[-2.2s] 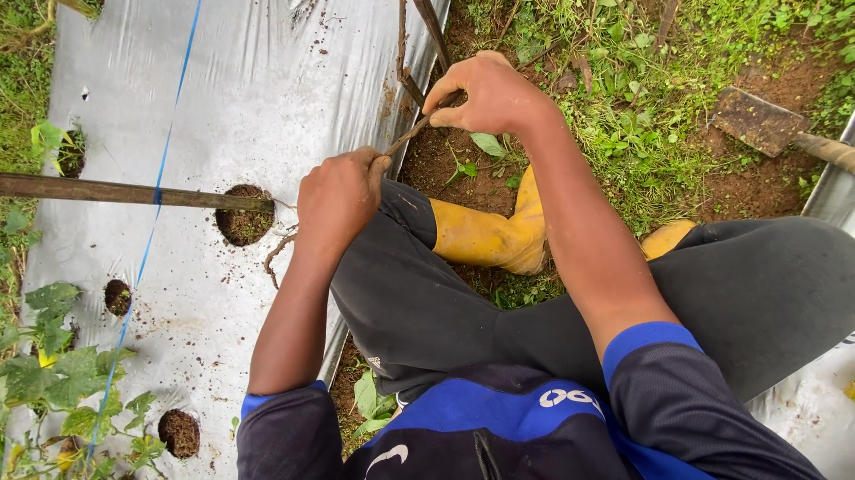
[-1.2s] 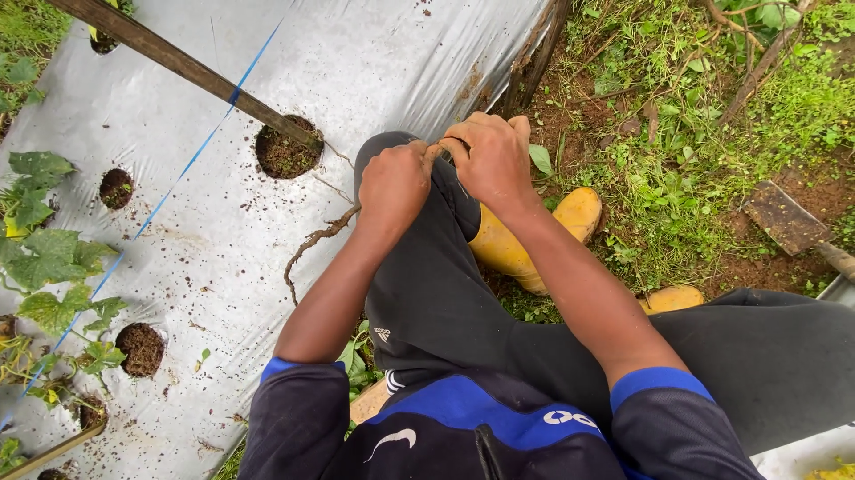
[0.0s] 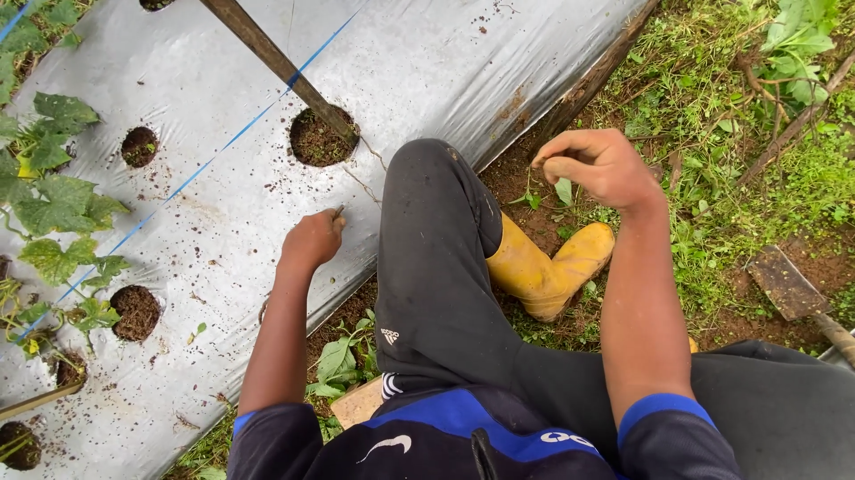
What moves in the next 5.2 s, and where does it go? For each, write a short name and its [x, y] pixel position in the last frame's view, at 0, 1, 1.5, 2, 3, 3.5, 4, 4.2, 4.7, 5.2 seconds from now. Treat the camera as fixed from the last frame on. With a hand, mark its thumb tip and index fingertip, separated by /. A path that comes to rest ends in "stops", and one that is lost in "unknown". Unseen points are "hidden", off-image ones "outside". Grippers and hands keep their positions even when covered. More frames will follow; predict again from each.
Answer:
long crooked brown stick: [265, 312] [288, 260] stops
short brown stick piece: [538, 163] [595, 103] [588, 101] [594, 94] [616, 66] hidden hidden hidden hidden hidden
left hand: [343, 221]/[337, 219] [336, 198]/[326, 186] [357, 189]/[357, 170] [436, 143]/[436, 130] [570, 59]/[571, 53] outside/[547, 5] outside outside outside outside
right hand: [546, 163]/[532, 162] [635, 84]/[627, 82] [625, 85]/[616, 86] [634, 79]/[623, 80] [667, 81]/[660, 78] [693, 35]/[697, 28] [698, 16]/[700, 15] [696, 16]/[708, 10] [697, 13]/[698, 9] [695, 15]/[701, 8]

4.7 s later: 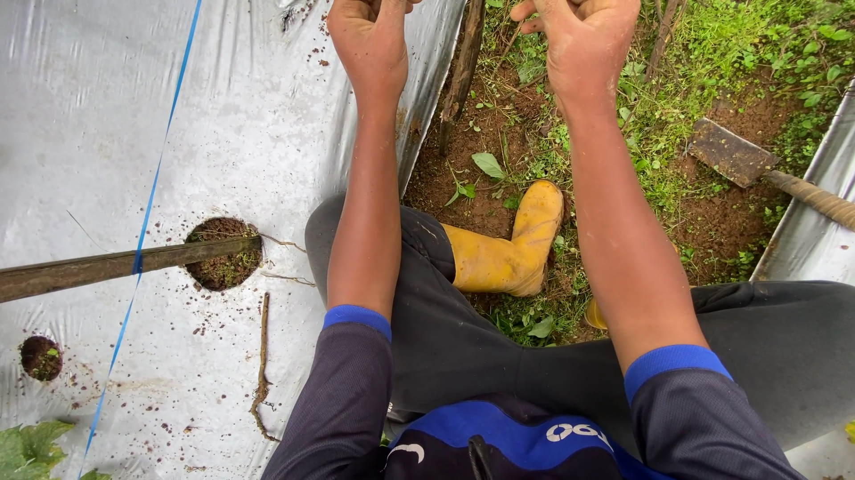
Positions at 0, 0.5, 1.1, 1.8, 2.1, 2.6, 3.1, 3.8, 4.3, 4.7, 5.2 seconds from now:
short thin brown twig: hidden hidden hidden hidden hidden hidden hidden hidden [555, 60] [450, 89] [444, 101]
left hand: outside outside/[405, 3] outside/[393, 19] [465, 32]/[436, 11] [473, 60]/[454, 47] [439, 25]/[425, 16] [378, 15]/[356, 48] [418, 127]/[413, 113] [425, 108]/[427, 86] [440, 107]/[439, 94] [421, 91]/[414, 82]
right hand: outside outside outside outside outside outside [539, 113]/[528, 107] [530, 143]/[517, 138] [550, 76]/[548, 80] [474, 107]/[467, 95] [462, 113]/[456, 97]

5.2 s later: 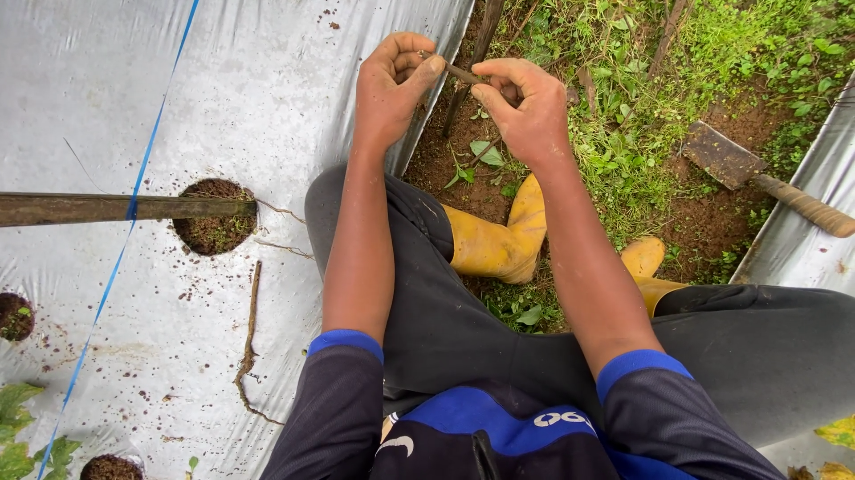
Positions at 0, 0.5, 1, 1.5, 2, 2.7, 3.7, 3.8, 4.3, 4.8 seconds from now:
left hand: [440, 60]/[433, 51] [432, 58]/[427, 56] [427, 59]/[426, 51] [420, 61]/[417, 53] [424, 67]/[423, 56] [425, 68]/[421, 53] [433, 67]/[431, 64] [433, 68]/[432, 64] [430, 68]/[430, 64] [426, 64]/[423, 51]
right hand: [478, 89]/[474, 72] [491, 94]/[485, 77] [502, 98]/[496, 77] [499, 98]/[495, 84] [497, 99]/[494, 87] [504, 94]/[499, 82] [508, 95]/[505, 84] [508, 94]/[503, 85] [508, 95]/[505, 84] [561, 71]/[549, 68]

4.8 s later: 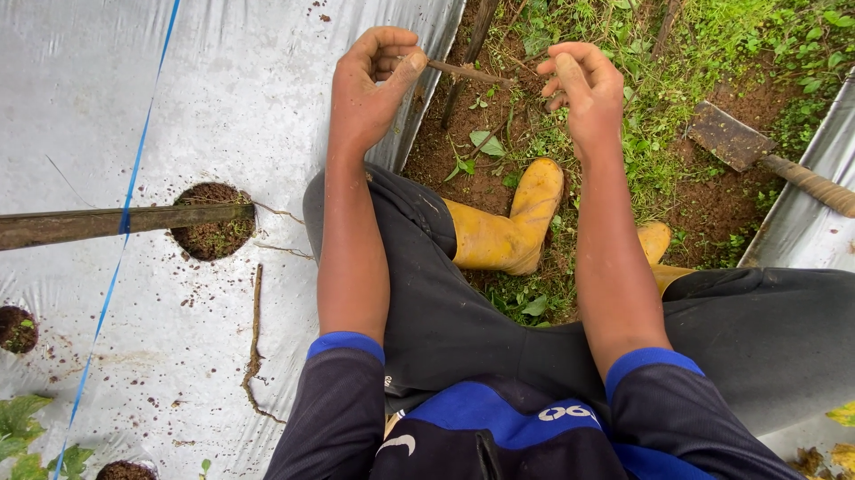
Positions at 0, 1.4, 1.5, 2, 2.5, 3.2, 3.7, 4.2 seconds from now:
small dark twig: hidden hidden hidden hidden [498, 129] [623, 21] hidden hidden
left hand: [420, 56]/[416, 42] [352, 26]/[347, 11] [352, 27]/[347, 12] [357, 31]/[351, 15] [348, 25]/[344, 10] stops
right hand: [561, 57]/[548, 54] [614, 50]/[613, 47] [624, 48]/[609, 44] [597, 83]/[598, 53] [499, 138]/[497, 141] outside outside/[618, 2] outside

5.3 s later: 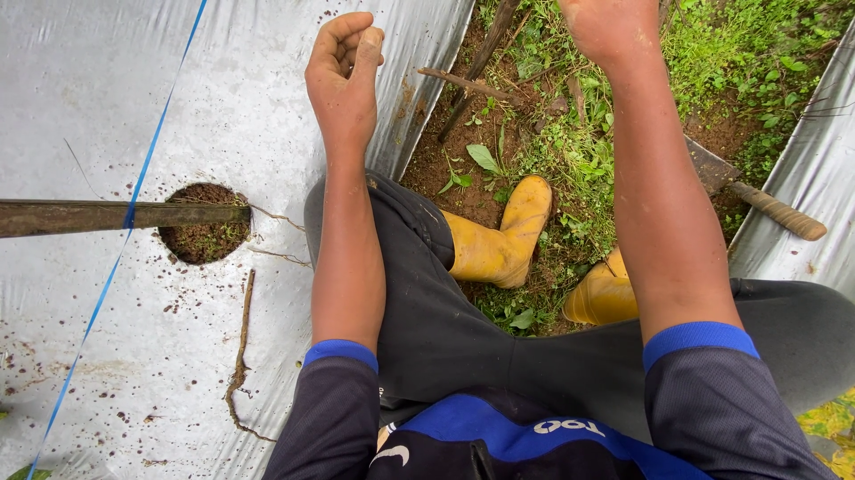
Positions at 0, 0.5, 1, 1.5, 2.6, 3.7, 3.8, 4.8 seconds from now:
left hand: [372, 35]/[370, 20] [371, 37]/[368, 21] [369, 38]/[366, 22] [363, 37]/[362, 24] [330, 42]/[330, 30] [329, 52]/[327, 40] [329, 53]/[326, 40] [249, 324]/[203, 336]

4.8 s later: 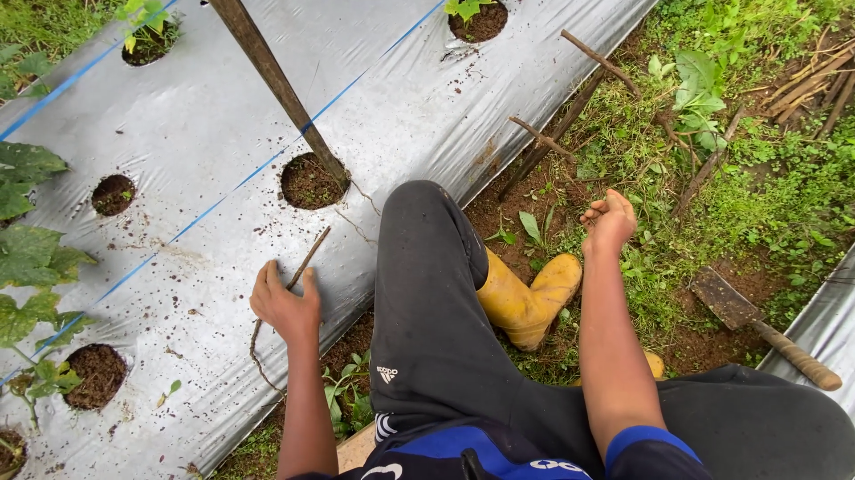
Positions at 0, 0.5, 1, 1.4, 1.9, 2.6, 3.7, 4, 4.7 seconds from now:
long crooked brown stick: [267, 309] [293, 297] [355, 287] [330, 327] [355, 322] [426, 318] [395, 257] [398, 195] [456, 127]
short brown stick piece: hidden hidden hidden hidden hidden [460, 321] [572, 163] [577, 158] [618, 135]
left hand: [309, 271]/[275, 262] [299, 279]/[304, 277] [384, 262]/[387, 281] [426, 294]/[424, 308] [439, 307]/[428, 324] [420, 302]/[421, 333] [391, 225]/[407, 224] [367, 176]/[378, 155] [444, 122]/[445, 105]
right hand: [615, 197]/[612, 192] [662, 182]/[666, 173] [496, 234]/[487, 212] [433, 311]/[439, 299] [440, 316]/[454, 316] [443, 326]/[474, 326] [562, 185]/[550, 144] [581, 164]/[574, 143] [611, 141]/[617, 130]

